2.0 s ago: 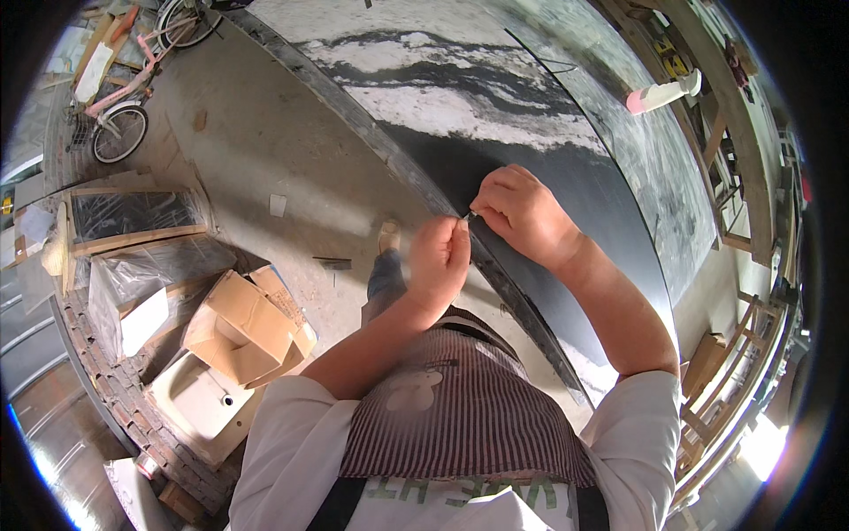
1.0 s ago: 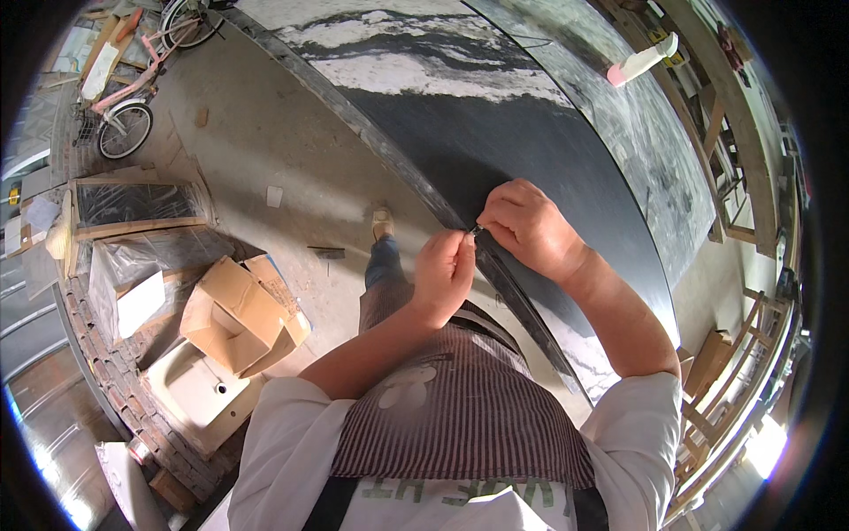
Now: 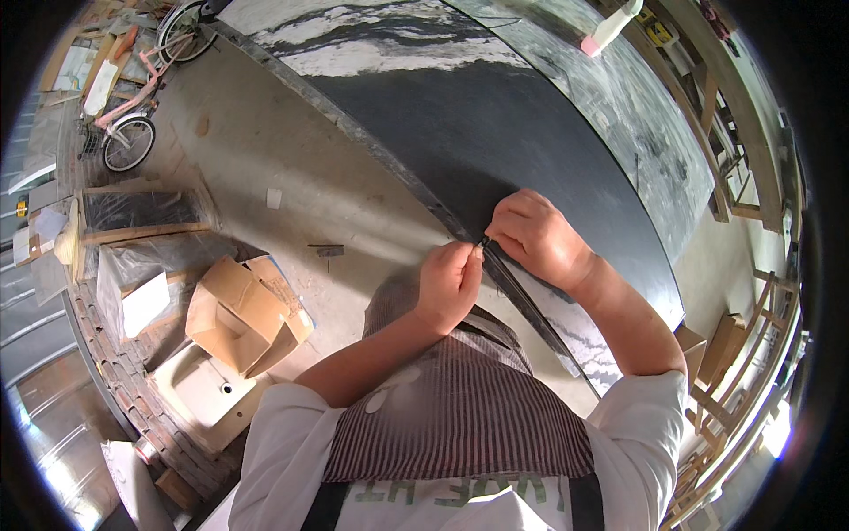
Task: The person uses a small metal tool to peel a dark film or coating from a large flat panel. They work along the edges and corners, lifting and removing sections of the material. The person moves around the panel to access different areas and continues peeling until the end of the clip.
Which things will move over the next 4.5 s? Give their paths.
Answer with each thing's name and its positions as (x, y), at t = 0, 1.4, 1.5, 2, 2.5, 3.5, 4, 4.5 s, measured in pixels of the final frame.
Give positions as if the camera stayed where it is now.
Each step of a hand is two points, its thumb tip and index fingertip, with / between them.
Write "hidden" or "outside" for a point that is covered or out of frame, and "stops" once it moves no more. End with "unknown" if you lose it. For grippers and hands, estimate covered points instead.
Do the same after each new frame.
small thin metal blade: (484, 242) (538, 309) (542, 315) (561, 339) (576, 360) (597, 393) (603, 410) (594, 364)
left hand: (479, 251)/(469, 263) (532, 316)/(527, 322) (536, 321)/(532, 327) (553, 345)/(548, 348) (571, 365)/(564, 371) (588, 396)/(586, 397) (590, 420)/(591, 419) (578, 414)/(562, 418)
right hand: (500, 239)/(495, 231) (554, 310)/(553, 305) (557, 314)/(558, 309) (577, 339)/(577, 335) (591, 359)/(590, 357) (609, 389)/(610, 387) (613, 405)/(604, 405) (601, 369)/(596, 368)

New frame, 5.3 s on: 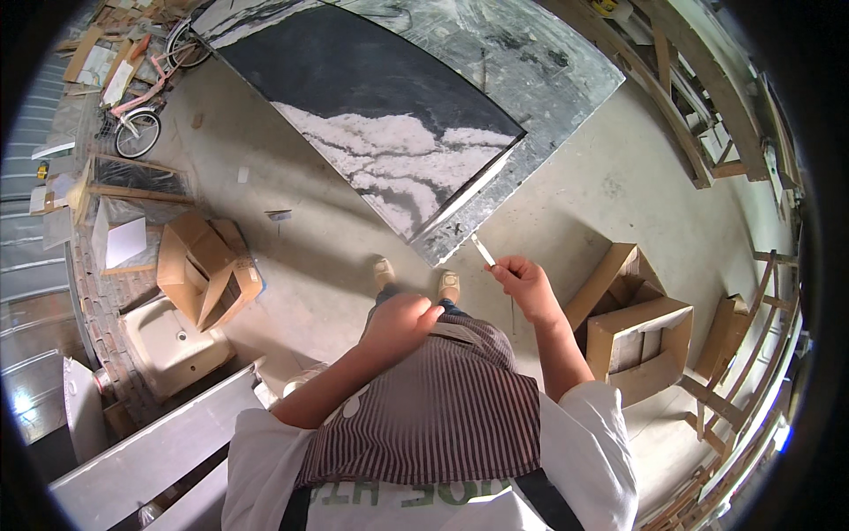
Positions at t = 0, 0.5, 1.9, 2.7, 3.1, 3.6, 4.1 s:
small thin metal blade: (483, 251) (437, 297) (306, 108) (275, 68) (273, 68) (277, 73) (288, 84)
left hand: (437, 309)/(422, 317) (409, 303)/(402, 307) (311, 118)/(309, 119) (275, 75)/(276, 77) (274, 77)/(277, 78) (279, 81)/(282, 83) (290, 91)/(293, 92)
right hand: (493, 268)/(487, 270) (465, 297)/(463, 292) (298, 99)/(305, 97) (264, 65)/(273, 58) (266, 64)/(272, 57) (269, 69)/(273, 64) (282, 76)/(282, 73)

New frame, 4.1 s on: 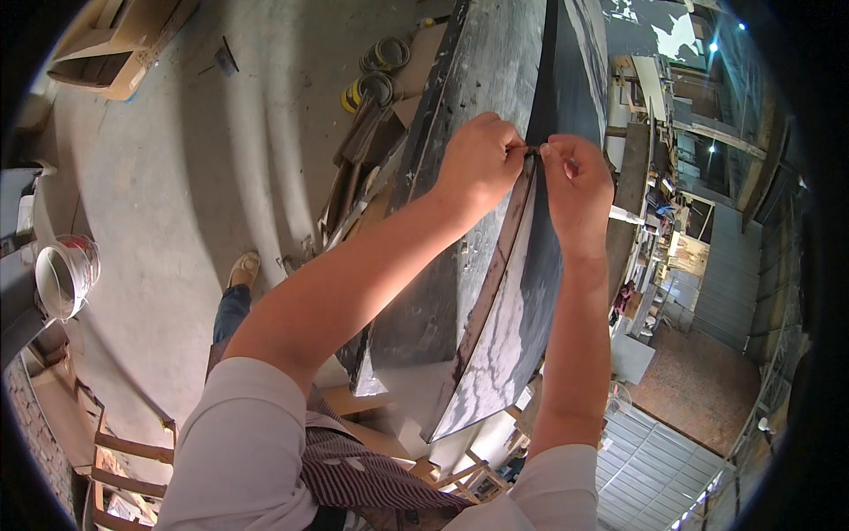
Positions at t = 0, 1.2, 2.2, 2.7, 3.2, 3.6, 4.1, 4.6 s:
small thin metal blade: (532, 150) (500, 266) (454, 381) (443, 409) (439, 419) (437, 427) (412, 454) (417, 447)
left hand: (518, 149)/(515, 150) (481, 263)/(481, 263) (437, 379)/(439, 378) (430, 405)/(431, 405) (424, 412)/(427, 411) (423, 413)/(430, 416) (394, 453)/(399, 449) (393, 447)/(402, 437)
right hand: (548, 147)/(552, 145) (517, 270)/(520, 274) (466, 390)/(467, 390) (454, 417)/(458, 418) (450, 426)/(454, 428) (435, 435)/(442, 440) (424, 456)/(424, 457) (435, 456)/(444, 459)

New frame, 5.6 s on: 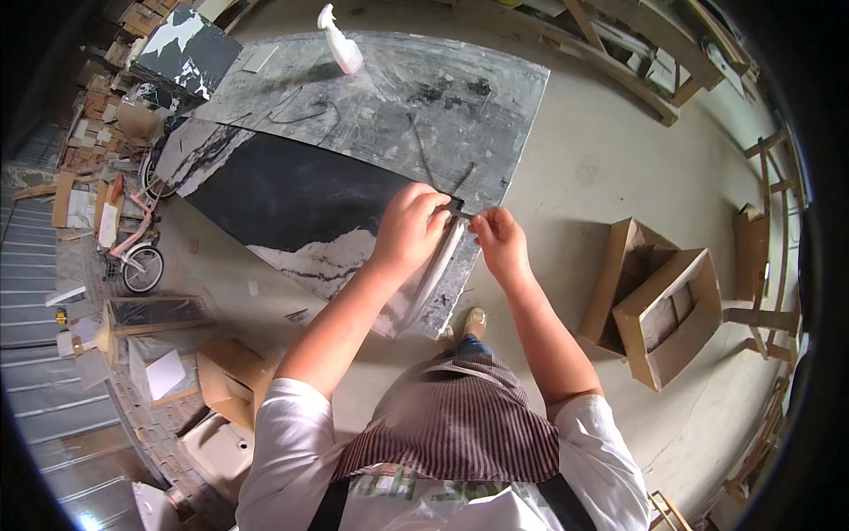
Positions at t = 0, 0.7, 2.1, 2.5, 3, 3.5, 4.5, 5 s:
small thin metal blade: (462, 214) (459, 206) (442, 252) (432, 271) (423, 292) (415, 309) (413, 325) (414, 324)
left hand: (443, 212)/(445, 200) (447, 201)/(447, 200) (429, 244)/(429, 245) (420, 266)/(420, 266) (410, 289)/(408, 289) (403, 305)/(402, 304) stops
right hand: (476, 217)/(476, 221) (467, 209)/(471, 213) (451, 255)/(456, 257) (443, 273)/(448, 276) (434, 296)/(438, 298) (426, 313)/(430, 315) (420, 332)/(426, 337) (415, 332)/(421, 339)

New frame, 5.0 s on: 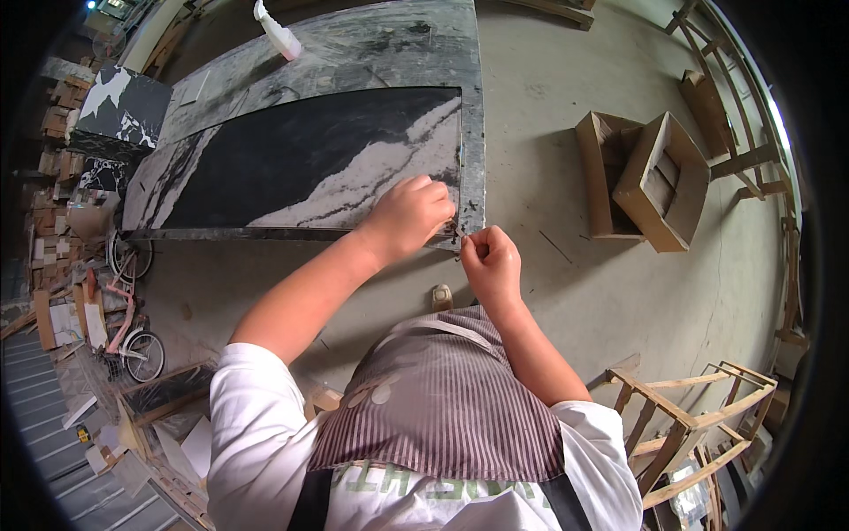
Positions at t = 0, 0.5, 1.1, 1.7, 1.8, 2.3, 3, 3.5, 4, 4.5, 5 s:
small thin metal blade: (459, 230) (448, 273) (465, 289) (474, 238) (475, 244) (520, 231) (467, 137) (450, 114) (440, 108) (440, 115) (439, 136)
left hand: (441, 219)/(444, 216) (411, 264)/(411, 254) (451, 292)/(456, 309) (455, 303)/(459, 321) (453, 304)/(457, 321) (454, 300)/(450, 314) (461, 125)/(456, 115) (450, 99)/(441, 99) (440, 94)/(432, 94) (441, 105)/(435, 103) (439, 126)/(432, 125)
right hand: (463, 242)/(471, 248) (455, 276)/(463, 280) (463, 300)/(450, 293) (483, 247)/(481, 256) (484, 244)/(482, 253) (520, 242)/(517, 245) (467, 157)/(468, 151) (450, 124)/(453, 123) (442, 119)/(441, 118) (441, 125)/(442, 125) (441, 145)/(441, 144)

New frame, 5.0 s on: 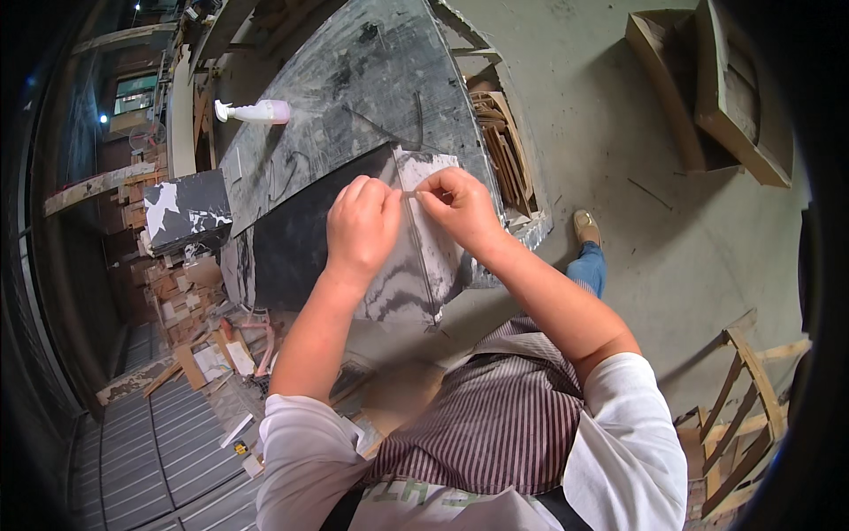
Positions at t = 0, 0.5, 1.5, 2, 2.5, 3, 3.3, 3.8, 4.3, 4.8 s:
small thin metal blade: (409, 194) (418, 232) (437, 305) (438, 314) (441, 316) (453, 313) (481, 324) (522, 251) (574, 238) (538, 302)
left hand: (395, 192)/(383, 201) (405, 237)/(394, 245) (424, 315)/(417, 322) (430, 330)/(427, 337) (442, 331)/(434, 339) (451, 332)/(446, 335) (473, 349)/(469, 347) (481, 356)/(467, 349) (482, 362)/(474, 355) (488, 356)/(488, 349)
right hand: (422, 194)/(423, 191) (431, 231)/(433, 228) (449, 294)/(448, 289) (453, 303)/(447, 296) (455, 299)/(446, 296) (467, 299)/(461, 295) (500, 318)/(499, 306) (538, 248)/(537, 247) (574, 234)/(574, 230) (560, 306)/(562, 295)

